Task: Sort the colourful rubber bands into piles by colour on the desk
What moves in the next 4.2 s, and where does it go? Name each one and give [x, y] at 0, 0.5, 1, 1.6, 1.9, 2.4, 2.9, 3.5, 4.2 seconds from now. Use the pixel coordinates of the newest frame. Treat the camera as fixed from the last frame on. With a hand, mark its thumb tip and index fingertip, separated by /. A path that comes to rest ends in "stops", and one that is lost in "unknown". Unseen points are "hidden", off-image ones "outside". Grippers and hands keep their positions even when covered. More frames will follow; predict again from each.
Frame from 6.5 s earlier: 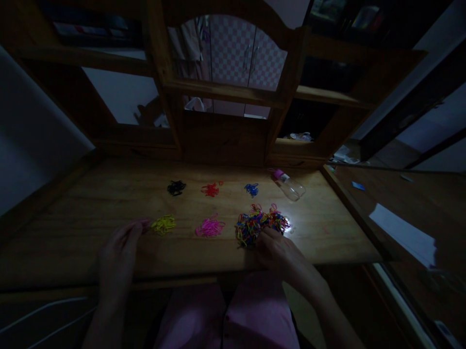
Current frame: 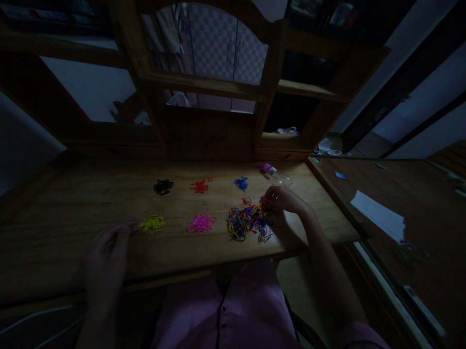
small bunch of pink rubber bands: [264, 201] [269, 197] [262, 203] [251, 197] [251, 195] [247, 203] [223, 233] hidden hidden
right hand: [264, 201]/[267, 200] [268, 202]/[270, 200] [265, 202]/[266, 200] [248, 198]/[252, 199] [247, 197]/[253, 197] [246, 206]/[246, 205] [240, 235]/[225, 229] [281, 226]/[277, 227] [298, 204]/[289, 214]

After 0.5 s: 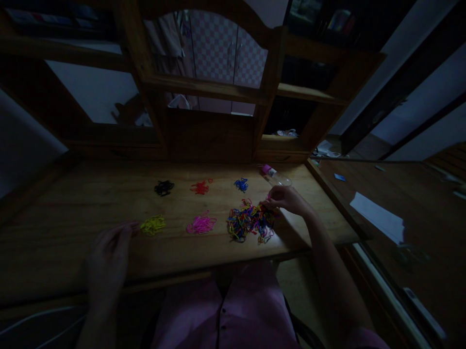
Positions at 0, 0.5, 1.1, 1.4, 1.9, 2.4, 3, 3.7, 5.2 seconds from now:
small bunch of pink rubber bands: [269, 199] [262, 204] [251, 198] [251, 197] [247, 204] [224, 234] hidden hidden hidden
right hand: [268, 203]/[270, 201] [265, 203]/[266, 201] [248, 199]/[252, 200] [247, 199]/[253, 199] [246, 207]/[247, 206] [241, 235]/[226, 229] [280, 227]/[277, 228] [298, 206]/[289, 215] [294, 207]/[287, 217]

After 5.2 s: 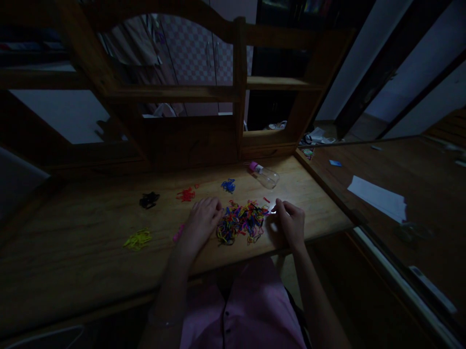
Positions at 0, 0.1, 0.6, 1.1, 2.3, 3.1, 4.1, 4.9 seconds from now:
left hand: [222, 212]/[221, 213] [220, 217]/[220, 217] [220, 220]/[222, 222] [231, 213]/[234, 209] [227, 189]/[228, 191] [216, 200]/[222, 197] [222, 219]/[225, 216] [212, 213]/[212, 214]
right hand: [279, 202]/[274, 212] [279, 202]/[274, 212] [279, 201]/[273, 212] [278, 201]/[273, 212] [277, 201]/[273, 212] [269, 206]/[265, 201] [273, 205]/[270, 202] [257, 219]/[258, 216]

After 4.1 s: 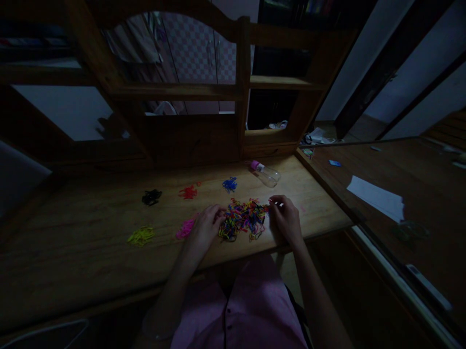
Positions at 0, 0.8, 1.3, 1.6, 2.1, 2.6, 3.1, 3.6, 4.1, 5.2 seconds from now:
left hand: [224, 216]/[227, 214] [215, 210]/[214, 211] [194, 205]/[196, 200] [197, 230]/[202, 227] [209, 256]/[211, 257] [228, 232]/[231, 223] [224, 227]/[224, 224] [230, 230]/[234, 221] [230, 231]/[236, 219] [229, 229]/[231, 224]
right hand: [275, 203]/[272, 200] [260, 216]/[260, 213] [212, 204]/[210, 203] [207, 180]/[200, 178] [269, 210]/[267, 204] [256, 236]/[255, 220] [240, 233]/[232, 216] [260, 216]/[254, 211] [252, 219]/[244, 208] [252, 207]/[252, 207]

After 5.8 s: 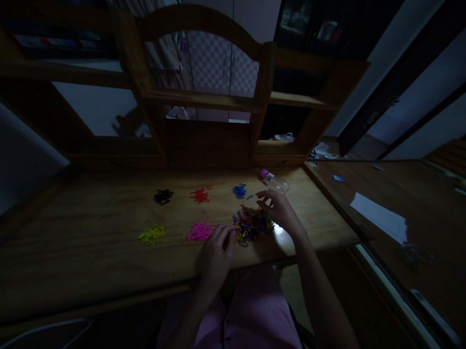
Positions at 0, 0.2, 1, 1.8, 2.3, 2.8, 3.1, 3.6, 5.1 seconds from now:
small bunch of yellow rubber bands: hidden [256, 209] [260, 206] [265, 204] [264, 203] [264, 203] [271, 204] [274, 222] [272, 223]
right hand: [259, 202]/[255, 196] [257, 212]/[253, 208] [265, 205]/[260, 204] [269, 201]/[266, 200] [258, 207]/[256, 208] [267, 197]/[264, 197] [273, 205]/[272, 205] [283, 226]/[279, 225] [276, 228]/[274, 227]

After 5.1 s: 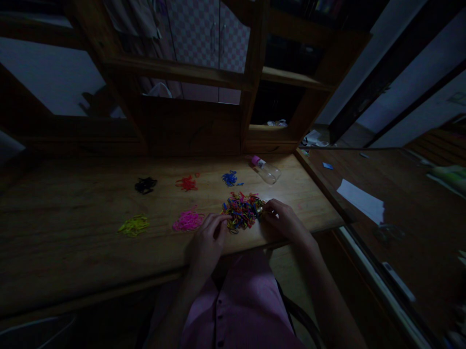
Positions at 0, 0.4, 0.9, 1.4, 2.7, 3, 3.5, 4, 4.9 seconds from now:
small bunch of yellow rubber bands: [263, 209] [273, 207] [234, 180] [132, 220] hidden hidden hidden hidden hidden
yellow rubber band: hidden hidden hidden hidden hidden hidden hidden [231, 228] [187, 221]
left hand: [225, 222]/[232, 219] [225, 222]/[232, 219] [223, 222]/[230, 219] [225, 227]/[229, 218] [219, 231]/[222, 224] [227, 227]/[235, 223] [226, 228]/[230, 227] [226, 229]/[234, 223] [175, 225]/[185, 223]
right hand: [266, 214]/[264, 214] [274, 210]/[273, 207] [230, 184]/[234, 182] [142, 217]/[135, 218] [248, 187]/[242, 186] [277, 212]/[272, 209] [287, 220]/[281, 217] [276, 222]/[270, 219] [281, 224]/[275, 221]

